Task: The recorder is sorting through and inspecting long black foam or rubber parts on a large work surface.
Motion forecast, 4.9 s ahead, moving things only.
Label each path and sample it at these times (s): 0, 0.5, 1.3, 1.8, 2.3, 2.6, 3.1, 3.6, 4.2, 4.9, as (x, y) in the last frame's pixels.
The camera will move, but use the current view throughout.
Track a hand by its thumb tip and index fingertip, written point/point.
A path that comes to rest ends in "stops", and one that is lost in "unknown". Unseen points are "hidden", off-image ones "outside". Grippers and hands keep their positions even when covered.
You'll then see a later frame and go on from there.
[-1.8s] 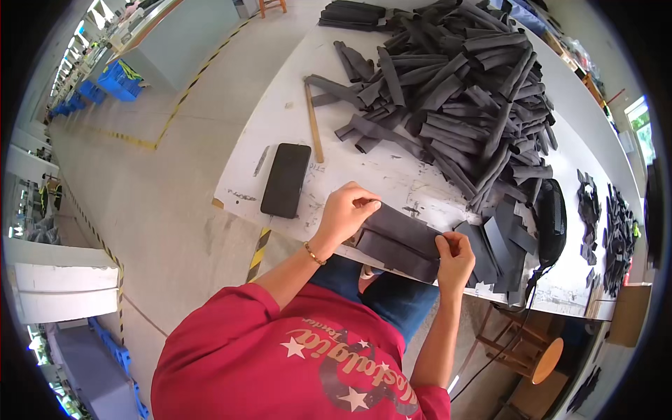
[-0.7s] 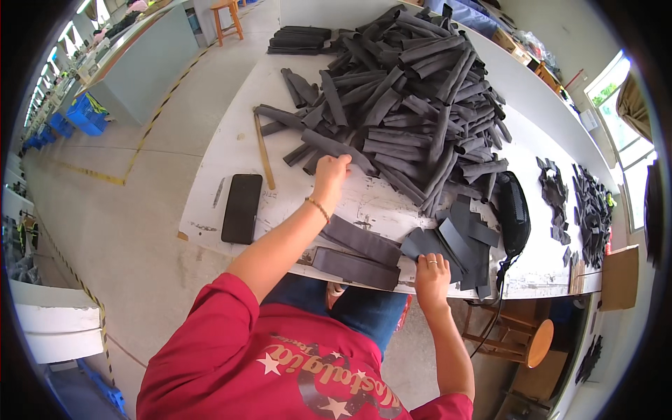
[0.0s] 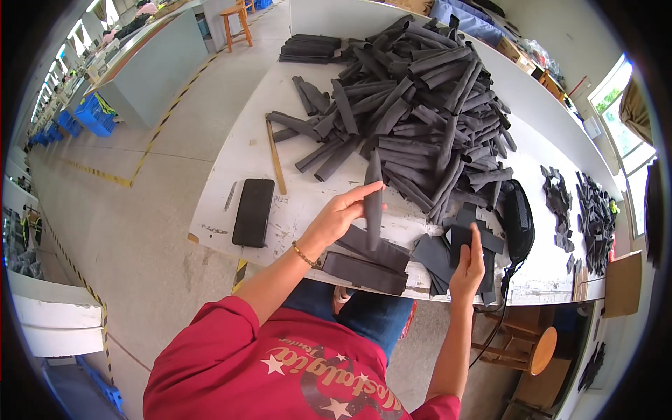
dark gray fabric sleeve: (374, 199) (360, 206) (369, 211) (365, 209) (357, 199) (350, 198) (345, 196) (342, 203) (343, 202) (347, 209)
flat black insert strip: (461, 246) (420, 261) (397, 247) (399, 244) (390, 255) (385, 254) (384, 245) (385, 249) hidden hidden
left hand: (368, 206)/(382, 187) (360, 203)/(358, 189) (376, 215)/(377, 205) (377, 215)/(376, 209) (392, 226)/(401, 220) (382, 215)/(393, 220) (379, 215)/(391, 224) (362, 197)/(378, 198) (359, 185)/(371, 198) (372, 209)/(389, 224)
right hand: (469, 245)/(473, 228) (405, 267)/(422, 261) (404, 259)/(405, 243) (409, 256)/(408, 240) (381, 256)/(392, 241) (379, 263)/(389, 254) (379, 260)/(385, 251) (383, 263)/(387, 257) (389, 266)/(393, 261) (385, 258)/(387, 254)

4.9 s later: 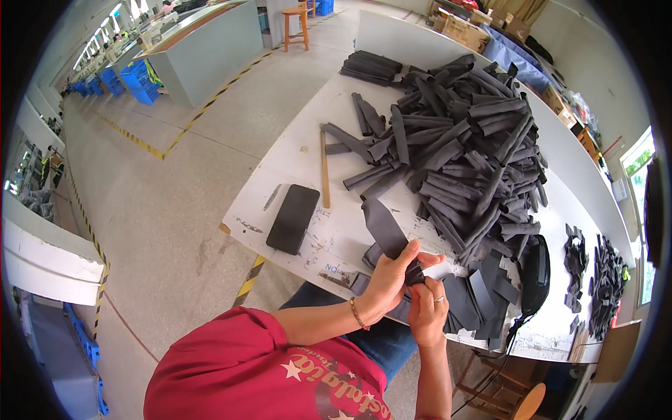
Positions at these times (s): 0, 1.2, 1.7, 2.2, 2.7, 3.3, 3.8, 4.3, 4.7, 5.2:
dark gray fabric sleeve: (374, 256) (374, 256) (374, 256) (374, 256) (374, 256) (374, 256) (406, 278) (411, 277) stops
dark gray fabric sleeve: (391, 237) (402, 244) (404, 247) (390, 234) (406, 276) (388, 301) (390, 301) (396, 305) stops
left hand: (413, 241)/(425, 258) (382, 226)/(387, 223) (377, 223)/(381, 220) (362, 212)/(364, 209) (375, 249)/(376, 244) (362, 305)/(376, 284) (374, 278)/(392, 257) (387, 278)/(411, 262) (442, 227)/(437, 232) (439, 236)/(440, 237)
right hand: (412, 289)/(416, 286) (427, 275)/(429, 280) (466, 278)/(461, 277) (441, 285)/(452, 272) (431, 304)/(443, 289) (414, 324)/(432, 314) (425, 310)/(440, 300) (434, 288)/(441, 277) (450, 312)/(458, 300) (453, 312)/(457, 311)

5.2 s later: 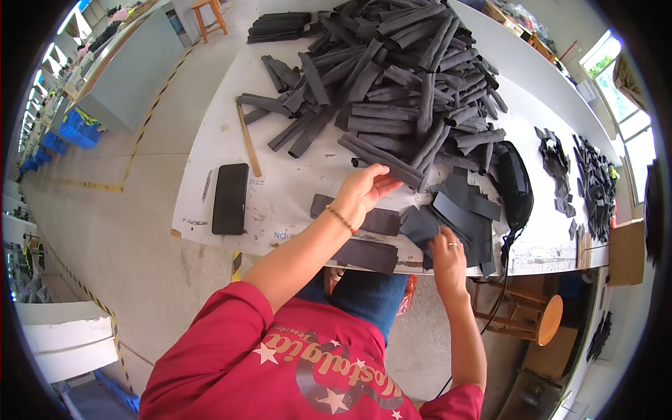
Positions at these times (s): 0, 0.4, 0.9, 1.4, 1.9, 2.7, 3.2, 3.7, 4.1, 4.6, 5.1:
dark gray fabric sleeve: (380, 161) (345, 162) (340, 167) (344, 171) (318, 165) (318, 179) (316, 185) (318, 189) (326, 190) (348, 203) (357, 216)
flat black insert strip: (425, 230) (416, 228) (389, 214) (403, 209) (376, 224) hidden hidden hidden hidden hidden hidden
left hand: (386, 167)/(388, 168) (358, 163)/(371, 164) (343, 161)/(354, 162) (354, 172)/(363, 171) (363, 186)/(382, 185) (327, 170)/(352, 166) (332, 182)/(356, 181) (338, 186)/(359, 184) (326, 174)/(355, 163) (314, 171)/(325, 170) (311, 150)/(309, 150)
right hand: (428, 244)/(433, 242) (419, 242)/(431, 213) (391, 232)/(397, 208) (395, 215)/(401, 190) (368, 233)/(381, 218) (372, 234)/(377, 232) (367, 232)/(373, 231) (364, 231)/(372, 227) (384, 219)/(391, 214) (394, 213)/(393, 216) (402, 220)/(411, 215)

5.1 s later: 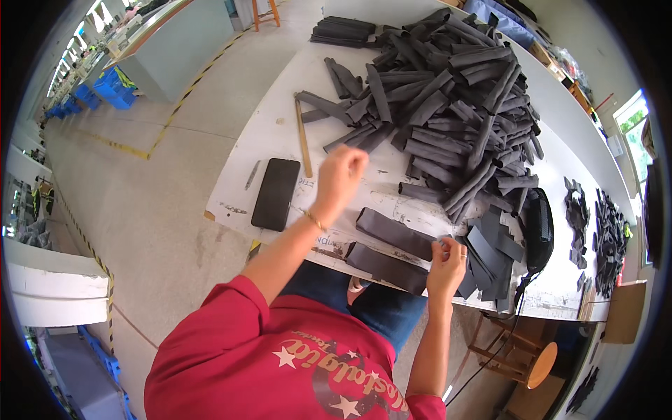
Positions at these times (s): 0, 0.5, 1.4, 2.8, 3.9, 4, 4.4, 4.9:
dark gray fabric sleeve: (373, 140) (375, 144) (392, 186) (381, 183) (368, 202) (367, 203) (366, 200) (375, 207)
flat black insert strip: hidden (453, 254) (448, 252) (414, 244) hidden hidden hidden hidden
left hand: (366, 162)/(363, 162) (368, 140)/(362, 142) (401, 184)/(408, 186) (415, 206)/(428, 209) (394, 204)/(412, 206) (394, 205)/(412, 207) (391, 200)/(412, 202) (388, 198)/(412, 195)
right hand: (437, 245)/(445, 243) (450, 277)/(456, 269) (435, 270)/(444, 268) (407, 257)/(418, 245) (413, 249)/(419, 247) (412, 248)/(419, 245) (406, 246)/(413, 244) (427, 238)/(420, 241)

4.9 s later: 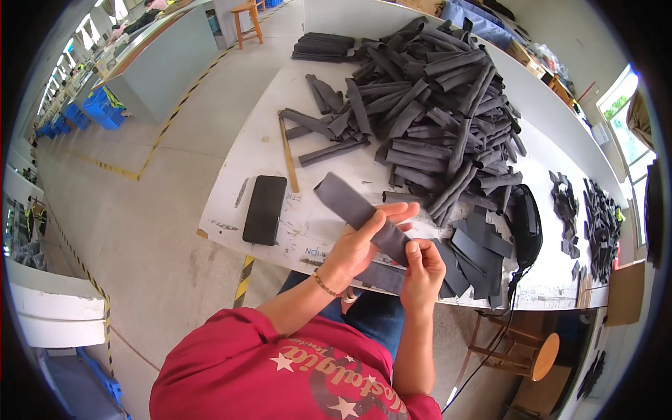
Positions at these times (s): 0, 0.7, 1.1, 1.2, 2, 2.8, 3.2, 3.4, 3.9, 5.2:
dark gray fabric sleeve: (363, 217) (378, 276) stops
dark gray fabric sleeve: hidden hidden hidden hidden (419, 186) (386, 191) (390, 201) (390, 207) (367, 185) (368, 204)
flat black insert strip: hidden (447, 267) (447, 267) (447, 267) (444, 261) (425, 261) (420, 248) (422, 244) (410, 250) hidden
dark gray fabric sleeve: hidden hidden hidden hidden (418, 192) (360, 190) stops
dark gray fabric sleeve: hidden hidden hidden hidden (436, 185) (386, 196) stops
left hand: (375, 208)/(398, 205) (359, 269)/(358, 251) (363, 286)/(376, 261) (365, 285)/(376, 259) (410, 187)/(409, 188) (395, 194)/(396, 188) (402, 202)/(400, 200) (403, 206)/(400, 205) (414, 219)/(420, 212) (398, 212)/(414, 213)
right hand: (415, 244)/(409, 248) (413, 284)/(418, 284) (415, 284)/(421, 284) (418, 277)/(423, 277) (449, 274)/(452, 269) (418, 271)/(432, 255) (421, 259)/(427, 246) (425, 255)/(430, 240) (405, 259)/(423, 245) (407, 255)/(414, 256)

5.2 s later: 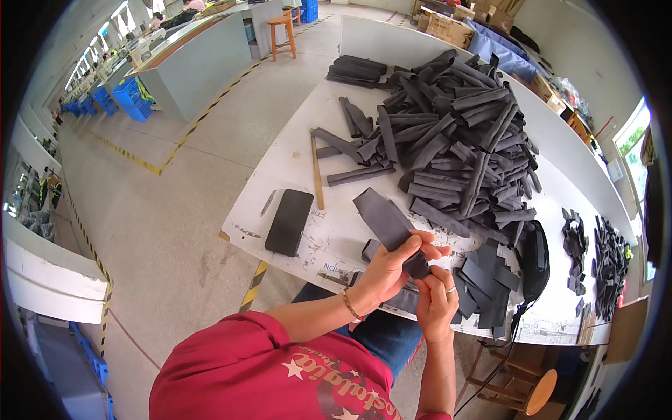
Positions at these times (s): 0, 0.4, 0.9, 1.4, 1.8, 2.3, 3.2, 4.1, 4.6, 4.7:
dark gray fabric sleeve: (388, 227) (388, 227) (387, 237) (396, 246) (401, 266) stops
dark gray fabric sleeve: (382, 213) (382, 213) (382, 213) (382, 213) (382, 213) (395, 226) (394, 213) (388, 216) (396, 225) (396, 225)
flat black insert strip: hidden hidden hidden hidden hidden (450, 284) (444, 275) (430, 260) stops
left hand: (415, 237)/(430, 239) (412, 231)/(430, 231) (396, 228)/(417, 224) (377, 219)/(383, 214) (389, 233)/(391, 228) (390, 219)/(375, 220) (397, 208)/(402, 211) (403, 216)/(408, 217) (407, 227)/(414, 224) (411, 231)/(416, 226)
right hand: (419, 278)/(426, 279) (415, 270)/(422, 271) (434, 269)/(431, 270) (429, 267)/(429, 264) (432, 278)/(436, 277) (449, 304)/(455, 291) (434, 287)/(447, 286) (433, 277)/(440, 258) (438, 270)/(440, 251) (433, 271)/(438, 248)

